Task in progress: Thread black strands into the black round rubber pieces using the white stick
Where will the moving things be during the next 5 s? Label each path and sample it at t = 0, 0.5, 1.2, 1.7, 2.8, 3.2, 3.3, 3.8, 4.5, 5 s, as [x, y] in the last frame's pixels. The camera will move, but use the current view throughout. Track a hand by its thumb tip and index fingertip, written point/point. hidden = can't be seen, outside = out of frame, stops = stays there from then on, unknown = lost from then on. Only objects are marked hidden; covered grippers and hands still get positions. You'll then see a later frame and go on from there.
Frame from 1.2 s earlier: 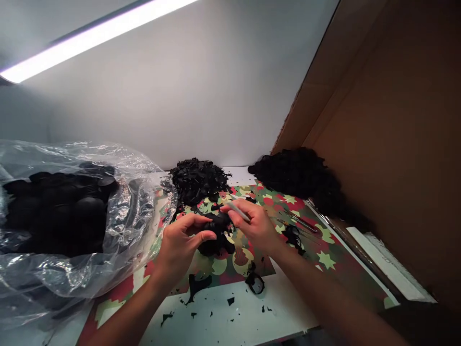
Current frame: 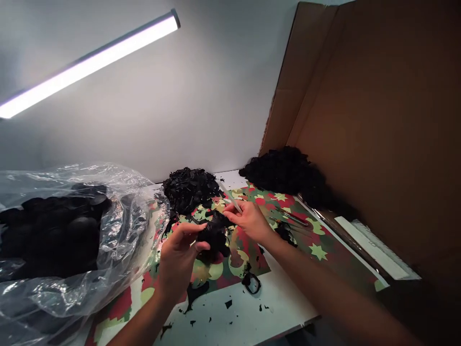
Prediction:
white stick: [234, 203] [252, 202] [249, 244] [246, 245] [234, 244] [237, 259] [238, 261] [224, 233] [233, 214] [259, 220]
black round rubber piece: [215, 225] [207, 226] [201, 228] [202, 231] [209, 227] [201, 231] [201, 233] [193, 229] [202, 230] [210, 226]
left hand: [209, 239]/[204, 232] [203, 230]/[197, 217] [204, 232]/[197, 218] [199, 233]/[204, 224] [204, 228]/[204, 230] [198, 225]/[197, 238] [193, 221]/[195, 232] [189, 216]/[193, 223] [207, 234]/[204, 220] [205, 234]/[204, 229]
right hand: [227, 210]/[226, 213] [232, 207]/[220, 225] [213, 237]/[217, 242] [212, 235]/[218, 243] [212, 226]/[205, 219] [207, 235]/[219, 246] [207, 238]/[219, 249] [222, 223]/[226, 232] [207, 228]/[215, 235] [244, 204]/[219, 222]

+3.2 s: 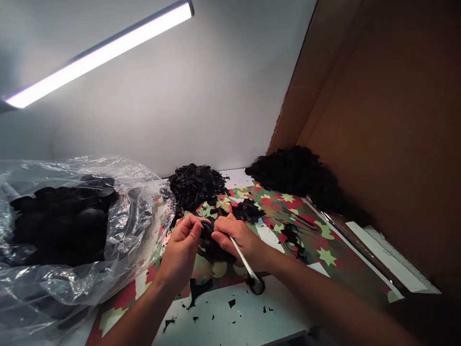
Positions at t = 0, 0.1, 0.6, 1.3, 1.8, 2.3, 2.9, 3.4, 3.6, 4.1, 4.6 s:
white stick: [243, 259] [243, 261] [228, 232] [240, 213] [269, 221] [254, 247] [247, 262] [255, 239] [258, 239] [255, 238] [246, 254]
black round rubber piece: [206, 229] [206, 231] [198, 226] [207, 227] [215, 224] [204, 233] [209, 229] [208, 232] [210, 232] [210, 232] [210, 228]
left hand: [204, 222]/[202, 235] [199, 218]/[199, 229] [195, 213]/[198, 220] [212, 232]/[210, 217] [210, 232]/[209, 227] [211, 235]/[213, 233] [216, 242]/[216, 241] [211, 234]/[213, 232] [211, 234]/[212, 232] [211, 233]/[213, 232] [213, 235]/[212, 228]
right hand: [212, 232]/[224, 245] [212, 236]/[224, 247] [227, 221]/[230, 230] [213, 226]/[220, 233] [253, 203]/[225, 221] [216, 242]/[218, 243] [223, 225]/[220, 231] [222, 236]/[223, 241] [223, 236]/[225, 240] [222, 236]/[224, 241] [223, 223]/[219, 228]

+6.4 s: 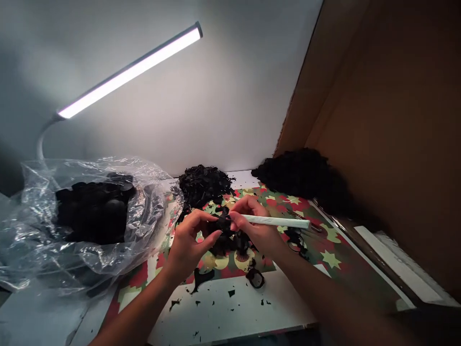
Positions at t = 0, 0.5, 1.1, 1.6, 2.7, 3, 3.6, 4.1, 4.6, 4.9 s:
white stick: [274, 221] [259, 209] [265, 217] [260, 242] [274, 210] [271, 209] [281, 205] [258, 225] [259, 227] [262, 226]
black round rubber piece: [221, 224] [217, 225] [217, 221] [213, 224] [89, 193] hidden hidden hidden hidden hidden
black round rubber piece: hidden hidden hidden hidden hidden hidden [237, 218] [213, 214] [212, 218] [215, 221]
left hand: [217, 230]/[216, 223] [216, 231]/[217, 224] [212, 227]/[213, 226] [212, 227]/[213, 226] [102, 185]/[92, 187] [167, 194]/[174, 185] [242, 226]/[246, 216] [213, 216]/[209, 204] [217, 222]/[216, 207] [218, 226]/[218, 218]
right hand: [231, 210]/[232, 216] [221, 220]/[239, 229] [229, 216]/[235, 221] [226, 231]/[225, 239] [245, 196]/[247, 204] [244, 195]/[245, 201] [253, 190]/[253, 195] [227, 216]/[230, 222] [224, 221]/[228, 228] [229, 218]/[231, 222]

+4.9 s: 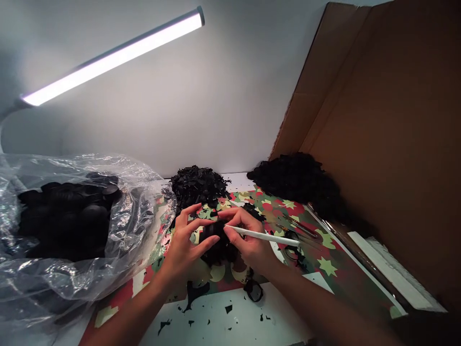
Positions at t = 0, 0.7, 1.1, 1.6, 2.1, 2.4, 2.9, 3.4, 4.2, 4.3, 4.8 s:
white stick: [264, 236] [224, 272] [219, 290] [230, 244] [241, 215] [245, 218] [237, 230] [229, 241] [209, 245] [210, 246] [218, 275]
black round rubber piece: [212, 230] [209, 236] [209, 233] [198, 220] [210, 229] [210, 229] [212, 222] [209, 229] [211, 234] [211, 234] [208, 240]
left hand: [215, 234]/[215, 225] [214, 239]/[217, 236] [209, 226]/[210, 229] [195, 218]/[198, 210] [211, 230]/[210, 222] [205, 226]/[208, 219] [213, 231]/[209, 213] [213, 236]/[209, 214] [211, 242]/[221, 227] [210, 240]/[220, 232] [214, 248]/[218, 245]
right hand: [228, 226]/[230, 231] [220, 239]/[226, 251] [217, 243]/[224, 260] [219, 232]/[228, 250] [215, 226]/[218, 242] [217, 227]/[220, 244] [216, 229]/[217, 237] [215, 236]/[214, 237] [218, 235]/[216, 238] [220, 235]/[217, 238] [223, 247]/[226, 257]

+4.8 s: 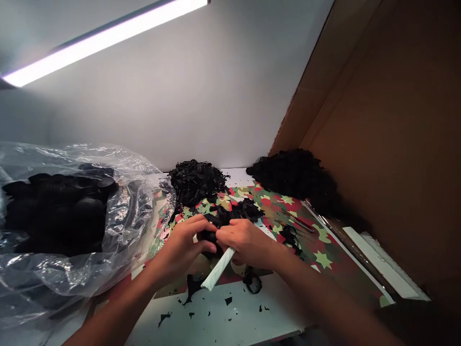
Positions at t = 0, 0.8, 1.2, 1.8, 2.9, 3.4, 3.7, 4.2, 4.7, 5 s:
white stick: [219, 268] [238, 216] [232, 217] [231, 212] [241, 207] [280, 220] [240, 206] [231, 208] [266, 242] [262, 245]
black round rubber piece: [209, 235] [210, 223] [213, 227] [203, 221] [214, 225] [220, 229] [218, 228] [216, 224] [213, 222] [213, 222]
left hand: [216, 242]/[219, 240] [212, 227]/[208, 216] [218, 233]/[216, 222] [197, 214]/[205, 212] [215, 233]/[215, 223] [219, 235]/[217, 227] [219, 236]/[218, 226] [213, 230]/[213, 228] [210, 227]/[209, 228] [210, 227]/[209, 227]
right hand: [224, 241]/[227, 251] [222, 217]/[222, 226] [219, 221]/[220, 233] [229, 215]/[237, 227] [222, 221]/[226, 235] [258, 206]/[232, 219] [227, 218]/[227, 235] [224, 217]/[224, 232] [228, 230]/[233, 235] [225, 235]/[227, 238]

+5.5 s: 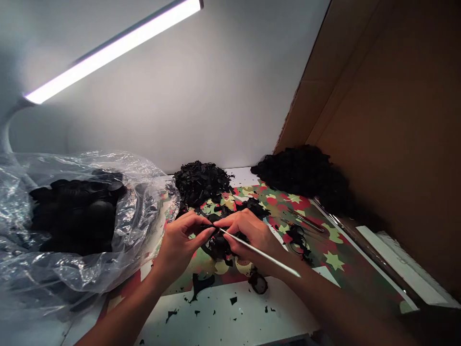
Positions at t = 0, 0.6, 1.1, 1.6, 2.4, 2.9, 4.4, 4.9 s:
white stick: [259, 252] [260, 245] [261, 245] [254, 255] [271, 200] [259, 212] [249, 230] [256, 203]
black round rubber piece: [213, 224] [217, 224] [213, 224] [208, 225] [99, 181] hidden hidden hidden
black round rubber piece: hidden hidden hidden hidden hidden [239, 210] [222, 219] [218, 215]
left hand: [213, 228]/[212, 229] [211, 227]/[211, 228] [210, 226]/[210, 228] [209, 227]/[210, 229] [101, 180]/[107, 177] [230, 227]/[227, 209] [221, 233]/[215, 201] [215, 218]/[215, 206]
right hand: [225, 236]/[225, 242] [231, 225]/[227, 229] [226, 236]/[225, 238] [224, 235]/[218, 233] [264, 187]/[260, 191] [240, 199]/[246, 204] [236, 212]/[231, 217] [240, 212]/[235, 215]

